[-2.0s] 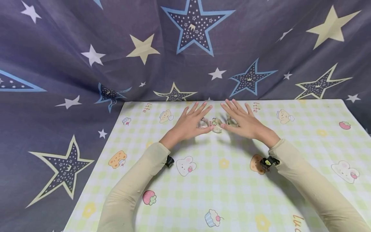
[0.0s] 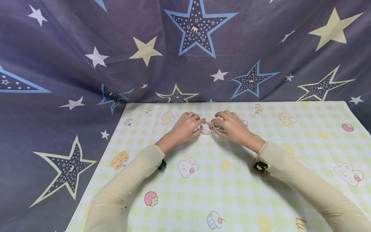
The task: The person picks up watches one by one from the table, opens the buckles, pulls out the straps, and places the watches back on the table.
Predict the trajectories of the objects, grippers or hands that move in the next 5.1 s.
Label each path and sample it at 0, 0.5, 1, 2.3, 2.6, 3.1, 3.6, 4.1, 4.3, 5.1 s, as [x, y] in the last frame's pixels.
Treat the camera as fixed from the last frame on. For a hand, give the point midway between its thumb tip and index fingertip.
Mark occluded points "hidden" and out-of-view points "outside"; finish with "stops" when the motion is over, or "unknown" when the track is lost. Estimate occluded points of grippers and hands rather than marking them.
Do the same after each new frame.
pink wristwatch: [205, 128] [205, 129] [206, 129] [211, 121] [214, 117] [216, 113] [215, 114] [216, 114] [218, 117] [222, 117]
left hand: [199, 125] [199, 127] [199, 129] [203, 123] [205, 119] [208, 118] [208, 118] [207, 116] [209, 117] [211, 113]
right hand: [208, 126] [205, 130] [205, 130] [211, 121] [215, 118] [217, 116] [217, 115] [216, 115] [218, 113] [219, 110]

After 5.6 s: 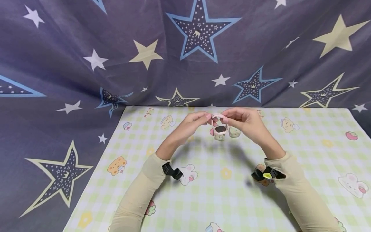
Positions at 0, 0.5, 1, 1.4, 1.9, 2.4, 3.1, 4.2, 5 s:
left hand: [207, 118] [209, 126] [209, 127] [209, 126] [211, 121] [211, 121] [211, 124] stops
right hand: [217, 118] [214, 124] [216, 128] [216, 126] [215, 122] [214, 122] [212, 125] stops

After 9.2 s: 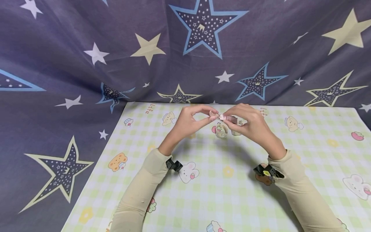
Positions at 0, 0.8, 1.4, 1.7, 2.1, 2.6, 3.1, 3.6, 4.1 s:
left hand: [211, 116] [212, 120] [211, 120] [213, 119] [212, 119] [215, 122] [216, 125] [215, 123] [215, 121]

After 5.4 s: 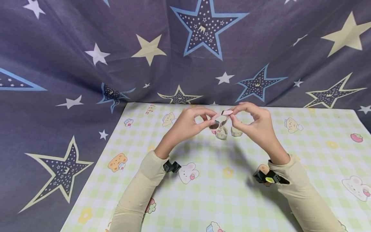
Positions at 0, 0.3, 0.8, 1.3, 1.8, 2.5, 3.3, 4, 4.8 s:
pink wristwatch: [216, 123] [215, 123] [213, 122] [212, 121] [211, 124] [213, 128] [222, 130] [219, 131] [195, 112]
left hand: [211, 119] [210, 119] [209, 116] [206, 113] [204, 112] [209, 116] [212, 108] [216, 124] [190, 105]
right hand: [227, 115] [228, 115] [230, 114] [232, 113] [228, 115] [226, 114] [232, 109] [230, 106] [235, 101]

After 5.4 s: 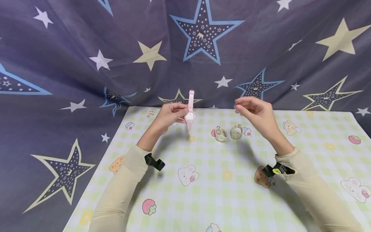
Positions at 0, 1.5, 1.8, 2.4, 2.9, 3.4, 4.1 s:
pink wristwatch: [190, 117] [190, 127] [190, 130] stops
left hand: [185, 110] [184, 121] [184, 123] [184, 126] stops
right hand: [231, 105] [219, 122] [218, 126] [219, 130] [221, 132] [220, 134] [220, 135]

